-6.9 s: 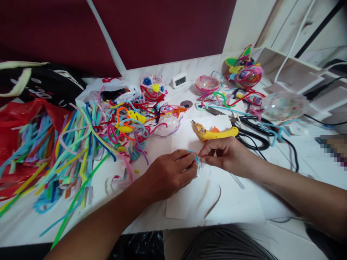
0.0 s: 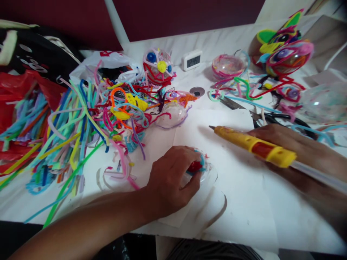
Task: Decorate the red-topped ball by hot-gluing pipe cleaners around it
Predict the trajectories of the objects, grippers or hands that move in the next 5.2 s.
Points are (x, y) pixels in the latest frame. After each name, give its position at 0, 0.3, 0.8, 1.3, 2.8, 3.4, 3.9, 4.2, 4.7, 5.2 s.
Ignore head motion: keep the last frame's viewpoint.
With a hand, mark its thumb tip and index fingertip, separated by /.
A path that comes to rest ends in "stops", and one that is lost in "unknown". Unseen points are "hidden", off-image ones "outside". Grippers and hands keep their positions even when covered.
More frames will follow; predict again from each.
yellow hot glue gun: (260, 147) (235, 146) (236, 150) stops
left hand: (198, 173)/(203, 163) (197, 174)/(202, 162) (198, 173)/(202, 163) (196, 173)/(201, 161) (198, 171)/(204, 168) (199, 171)/(204, 172) stops
right hand: (270, 161)/(248, 140) (244, 152)/(233, 136) (213, 178)/(212, 171) (209, 171)/(214, 170) (213, 192)/(204, 176) (217, 190)/(204, 175) (220, 191)/(205, 175) (218, 191)/(204, 174) (219, 192)/(204, 175) (216, 192)/(203, 175)

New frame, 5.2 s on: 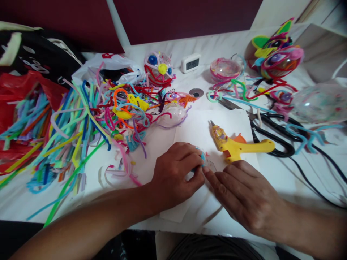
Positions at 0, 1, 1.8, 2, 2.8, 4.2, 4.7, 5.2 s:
left hand: (199, 166)/(203, 167) (200, 166)/(204, 169) (199, 174)/(206, 168) (198, 175)/(205, 169) (198, 176)/(204, 170) (197, 181)/(199, 170) (197, 177)/(201, 171) (197, 177)/(201, 172)
right hand: (216, 187)/(203, 171) (215, 185)/(204, 171) (216, 181)/(205, 173) (215, 182)/(207, 175) (215, 183)/(205, 173) (218, 180)/(208, 169) (218, 182)/(209, 175) (212, 170)/(207, 162)

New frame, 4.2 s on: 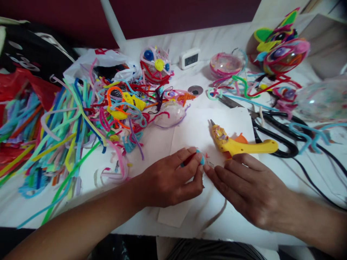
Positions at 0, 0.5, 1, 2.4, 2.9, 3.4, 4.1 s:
red-topped clear ball with blue pipe cleaner trim: (200, 160) (200, 161) (200, 162) (190, 166) (189, 168) stops
left hand: (197, 184)/(198, 173) (196, 180)/(200, 175) (197, 181)/(201, 175) (198, 175)/(195, 153) (194, 177)/(199, 156) (192, 177)/(198, 154) (192, 178)/(195, 152)
right hand: (219, 185)/(208, 173) (218, 187)/(208, 179) (213, 174)/(207, 165) (207, 170)/(200, 169) (205, 173)/(198, 173) (204, 173)/(197, 172) (202, 174)/(192, 168)

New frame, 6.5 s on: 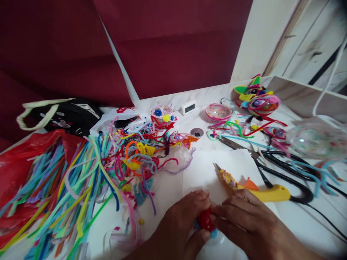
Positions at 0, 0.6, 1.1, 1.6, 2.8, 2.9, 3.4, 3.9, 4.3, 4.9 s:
red-topped clear ball with blue pipe cleaner trim: (206, 222) (210, 226) (222, 234) (222, 231) (225, 218) stops
left hand: (208, 239)/(212, 204) (214, 239)/(214, 202) (237, 240)/(225, 191) (239, 237)/(227, 194) (229, 223)/(227, 202) (229, 223)/(227, 203) (230, 224)/(227, 196) (231, 225)/(226, 192) (228, 223)/(224, 195) (230, 224)/(226, 188)
right hand: (221, 223)/(211, 224) (229, 236)/(218, 235) (226, 235)/(220, 241) (225, 227)/(230, 241) (243, 210)/(237, 212) (242, 208)/(236, 209) (236, 201)/(228, 200) (228, 215)/(227, 219) (223, 213)/(228, 217) (232, 213)/(230, 217)

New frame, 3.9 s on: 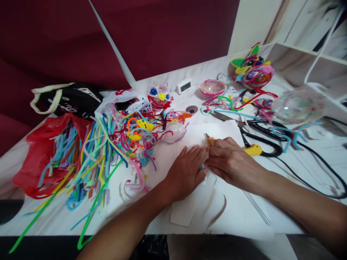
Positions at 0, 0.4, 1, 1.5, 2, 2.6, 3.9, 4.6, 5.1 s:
red-topped clear ball with blue pipe cleaner trim: (203, 169) (203, 169) (204, 168) (203, 167) (203, 168) (203, 168) (203, 168) (198, 171) (195, 171)
left hand: (208, 171)/(208, 151) (207, 170)/(207, 154) (208, 170)/(207, 147) (207, 169)/(208, 150) (208, 170)/(207, 147) (207, 170)/(207, 147) (209, 172)/(207, 145) (216, 186)/(204, 143) (208, 197)/(195, 156)
right hand: (207, 165)/(207, 169) (204, 164)/(208, 167) (210, 163)/(209, 167) (203, 163)/(205, 165) (208, 161)/(211, 164) (204, 163)/(209, 167) (214, 157)/(212, 159) (215, 159)/(212, 162) (216, 157)/(214, 159)

